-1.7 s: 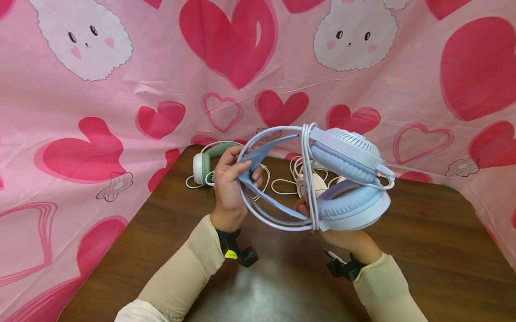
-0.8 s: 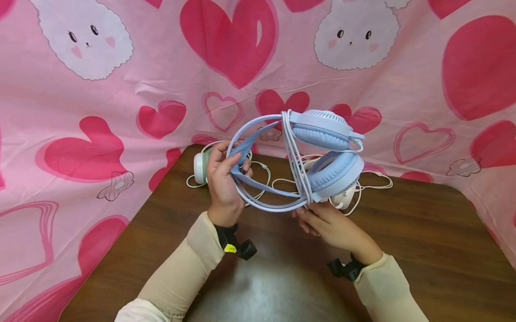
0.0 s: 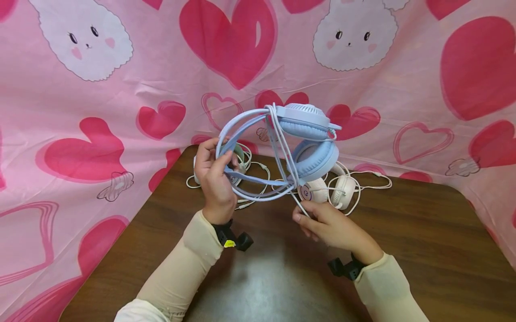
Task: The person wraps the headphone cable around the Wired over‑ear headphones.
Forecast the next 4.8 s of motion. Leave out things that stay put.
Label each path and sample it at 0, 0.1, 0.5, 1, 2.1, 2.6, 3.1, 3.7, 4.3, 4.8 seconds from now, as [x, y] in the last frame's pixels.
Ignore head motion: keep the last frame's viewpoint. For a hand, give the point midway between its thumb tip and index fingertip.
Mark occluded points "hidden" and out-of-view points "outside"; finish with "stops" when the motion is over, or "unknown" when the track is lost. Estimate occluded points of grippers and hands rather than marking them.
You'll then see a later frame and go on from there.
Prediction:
light blue wired headphones: [282, 152] [280, 152] [279, 155] [288, 170] [292, 206] [296, 218] [298, 226] [300, 233] [307, 250] [316, 262]
left hand: [226, 145] [227, 145] [232, 146] [253, 153] [279, 179] [282, 188] [283, 195] [283, 201] [280, 205] [284, 209]
right hand: [297, 223] [297, 224] [300, 226] [307, 227] [323, 227] [331, 225] [340, 222] [345, 225] [351, 230] [352, 237]

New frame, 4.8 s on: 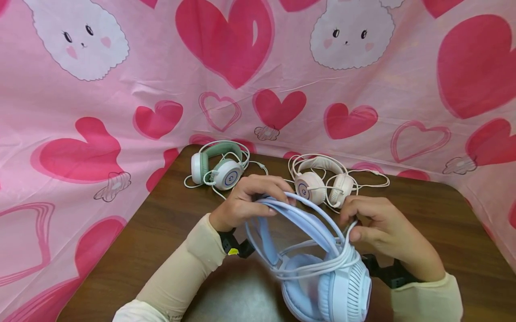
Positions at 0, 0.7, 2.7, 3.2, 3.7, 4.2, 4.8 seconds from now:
light blue wired headphones: [313, 261] [324, 249] [314, 172] [306, 169] [301, 165] [287, 157] [279, 157]
left hand: [281, 209] [273, 193] [244, 155] [241, 154] [236, 151] [227, 146] [231, 147]
right hand: [349, 236] [336, 213] [302, 216] [300, 223] [297, 226] [301, 223] [307, 224]

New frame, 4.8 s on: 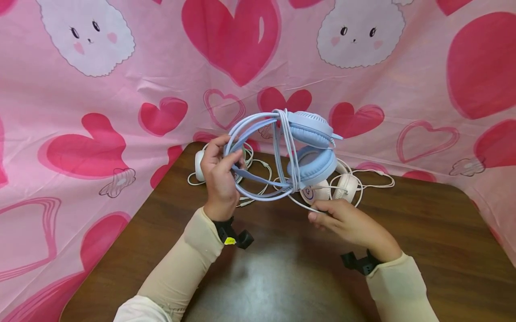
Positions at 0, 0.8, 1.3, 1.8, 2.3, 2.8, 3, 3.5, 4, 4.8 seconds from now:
light blue wired headphones: [285, 155] [294, 176] [300, 192] [303, 202] [302, 207] [297, 222] [299, 224] [304, 229] [305, 237] [298, 238]
left hand: [237, 143] [259, 153] [278, 166] [289, 174] [289, 175] [291, 182] [293, 184] [305, 184] [303, 185] [296, 187]
right hand: [313, 222] [311, 221] [310, 223] [307, 220] [308, 218] [310, 201] [312, 198] [324, 197] [325, 205] [319, 202]

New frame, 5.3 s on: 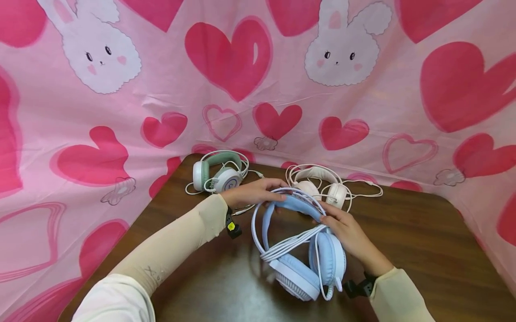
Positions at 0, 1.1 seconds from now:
light blue wired headphones: [300, 246] [351, 243]
right hand: [320, 211] [376, 211]

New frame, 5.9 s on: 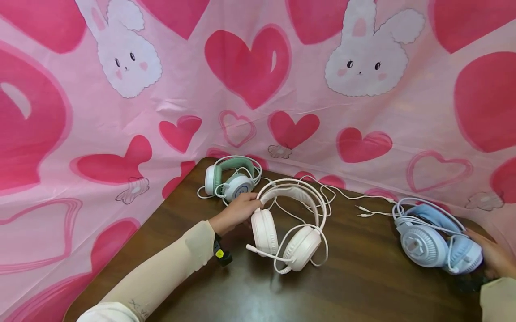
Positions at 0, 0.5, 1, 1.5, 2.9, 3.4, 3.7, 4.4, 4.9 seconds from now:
white wired headphones: [289, 225] [280, 226] [287, 221] [286, 213] [309, 186] [315, 203] [313, 224] [307, 241] [309, 242]
left hand: [263, 207] [254, 208] [258, 202] [257, 197] [273, 176] [279, 179] [281, 180] [280, 186] [270, 177]

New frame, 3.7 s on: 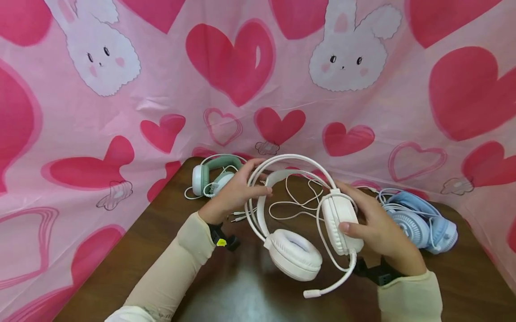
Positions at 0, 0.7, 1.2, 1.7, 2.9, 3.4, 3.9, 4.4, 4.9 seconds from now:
white wired headphones: [305, 218] [300, 236] [303, 237] [303, 246] [314, 236] [314, 211] [309, 191] [295, 176] [282, 170]
left hand: [271, 176] [271, 183] [261, 174] [261, 181] [264, 173] [261, 170] [252, 165] [237, 158] [228, 153]
right hand: [335, 202] [331, 216] [340, 201] [344, 205] [315, 200] [306, 191] [292, 196] [283, 207] [278, 213]

